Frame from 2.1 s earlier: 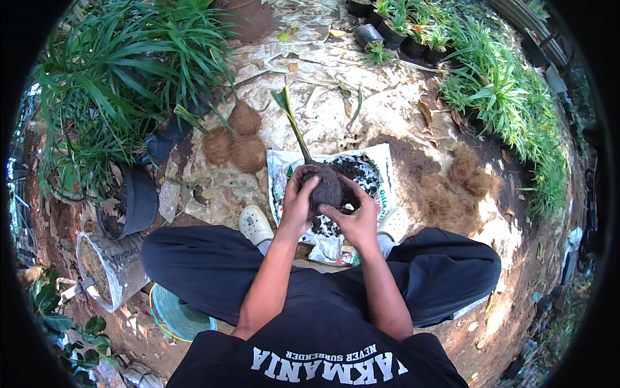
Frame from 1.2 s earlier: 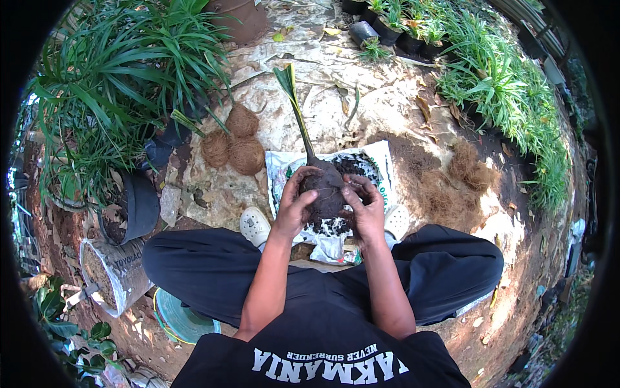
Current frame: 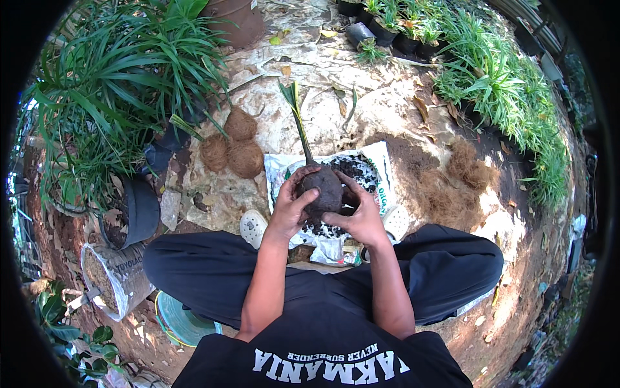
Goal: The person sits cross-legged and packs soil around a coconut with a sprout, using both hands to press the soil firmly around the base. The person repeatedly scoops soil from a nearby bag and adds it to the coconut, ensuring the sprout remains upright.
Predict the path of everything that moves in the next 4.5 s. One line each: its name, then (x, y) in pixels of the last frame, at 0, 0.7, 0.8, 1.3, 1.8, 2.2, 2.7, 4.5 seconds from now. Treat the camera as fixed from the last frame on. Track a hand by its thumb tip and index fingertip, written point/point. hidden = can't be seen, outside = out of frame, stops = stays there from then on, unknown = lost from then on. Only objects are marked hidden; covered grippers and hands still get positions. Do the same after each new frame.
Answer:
dark soil ball with green sprout: (322, 190) (323, 188) (324, 187) (317, 189) (330, 197) (331, 199) (333, 201) (337, 202)
left hand: (321, 194)/(318, 170) (309, 178)/(312, 167) (307, 177)/(302, 160) (323, 189)/(311, 166) (319, 180)/(311, 169) (324, 192)/(321, 183) (332, 192)/(335, 186) (342, 205)/(342, 194)
right hand: (321, 214)/(335, 176) (315, 212)/(337, 174) (325, 192)/(341, 168) (323, 193)/(329, 175) (368, 183)/(339, 177) (362, 170)/(330, 176) (366, 172)/(331, 176) (359, 180)/(335, 179)

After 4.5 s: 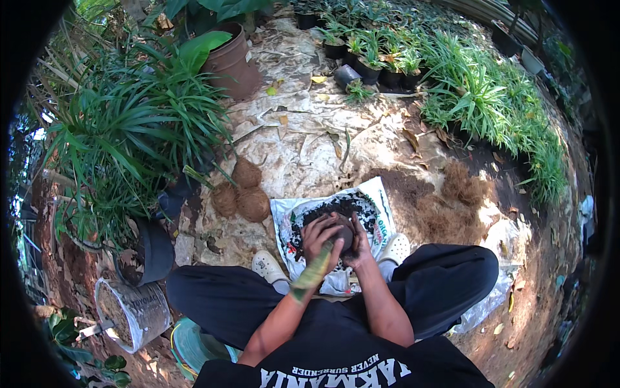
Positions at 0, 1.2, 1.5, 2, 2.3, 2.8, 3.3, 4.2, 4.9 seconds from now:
dark soil ball with green sprout: (337, 236) (336, 246) (334, 237) (332, 238) (334, 247) (333, 244) (328, 236) (306, 241) (307, 241)
left hand: (341, 238)/(340, 228) (343, 245)/(345, 235) (331, 234)/(331, 228) (331, 233)/(329, 222) (338, 240)/(338, 229) (336, 237)/(337, 230) (331, 230)/(324, 219) (285, 227)/(304, 222) (286, 227)/(304, 223)
right hand: (356, 215)/(335, 216) (344, 217)/(327, 228) (358, 214)/(332, 214) (355, 215)/(331, 218) (345, 217)/(332, 226) (344, 220)/(328, 224) (349, 218)/(321, 225) (326, 238)/(332, 220) (333, 233)/(336, 229)

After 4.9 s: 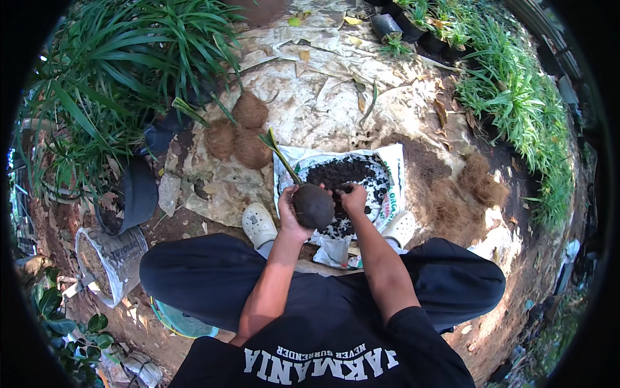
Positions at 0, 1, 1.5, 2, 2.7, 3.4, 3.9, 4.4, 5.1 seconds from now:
dark soil ball with green sprout: (313, 206) (327, 192) (326, 193) (332, 191) (338, 195) (340, 198) (337, 199) (335, 198) (342, 198)
left hand: (291, 186)/(312, 183) (311, 177)/(324, 175) (315, 175)/(319, 170) (325, 183)/(329, 166) (340, 202)/(336, 173) (341, 209)/(339, 173) (334, 206)/(335, 172) (332, 204)/(333, 174) (343, 215)/(347, 176)
right hand: (337, 193)/(341, 189) (355, 189)/(360, 181) (340, 207)/(348, 193) (344, 204)/(351, 194) (345, 210)/(357, 185) (349, 203)/(357, 188) (343, 214)/(355, 189) (343, 214)/(353, 190) (351, 215)/(360, 190)

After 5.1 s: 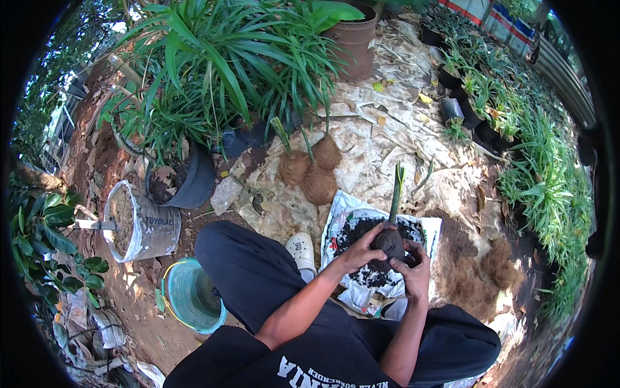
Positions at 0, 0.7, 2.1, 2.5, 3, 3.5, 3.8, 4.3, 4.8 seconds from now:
dark soil ball with green sprout: (387, 245) (365, 233) (369, 236) (374, 233) (370, 235) (383, 239) (382, 240) (386, 242) (387, 243)
left hand: (385, 258)/(396, 229) (351, 211)/(374, 211) (354, 216)/(376, 215) (364, 214)/(378, 215) (363, 216)/(378, 218) (379, 229)/(387, 215) (380, 235)/(386, 221) (386, 247)/(388, 228) (384, 254)/(390, 229)
right hand: (390, 261)/(403, 244) (394, 242)/(400, 240) (385, 242)/(387, 238) (402, 242)/(396, 242) (377, 253)/(387, 238) (385, 255)/(397, 240) (389, 253)/(400, 237) (389, 253)/(400, 239) (387, 259)/(401, 242)

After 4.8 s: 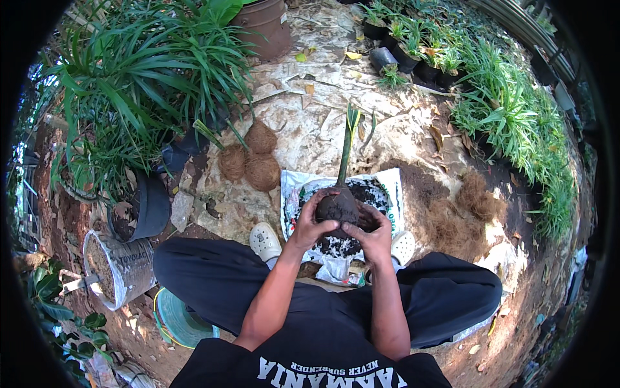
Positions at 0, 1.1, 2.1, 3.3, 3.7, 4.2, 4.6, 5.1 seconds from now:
dark soil ball with green sprout: (338, 210) (337, 214) (340, 212) (337, 214) (341, 226) stops
left hand: (335, 223)/(337, 195) (335, 216)/(331, 189) (338, 224)/(329, 179) (319, 199)/(320, 196) (345, 219)/(341, 201) (349, 221)/(345, 203) (348, 223)/(347, 210) (346, 221)/(344, 215)
right hand: (343, 226)/(354, 205) (340, 222)/(351, 205) (342, 230)/(354, 205) (378, 201)/(349, 195) (375, 202)/(346, 206) (374, 203)/(345, 205) (371, 203)/(346, 209) (363, 205)/(338, 206)

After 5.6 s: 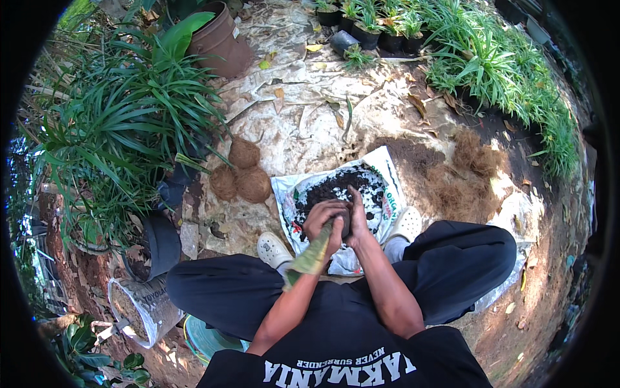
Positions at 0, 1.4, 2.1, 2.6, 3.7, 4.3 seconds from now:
dark soil ball with green sprout: (336, 221) (335, 220) (335, 225) (334, 222) (328, 210) (329, 211)
left hand: (340, 216)/(342, 209) (341, 216)/(341, 207) (342, 220)/(344, 215) (339, 216)/(342, 209) (315, 204)/(314, 198) (321, 206)/(321, 199)
right hand: (359, 186)/(331, 195) (350, 189)/(330, 200) (343, 189)/(322, 205) (352, 189)/(325, 203) (367, 183)/(332, 182) (356, 184)/(326, 188)

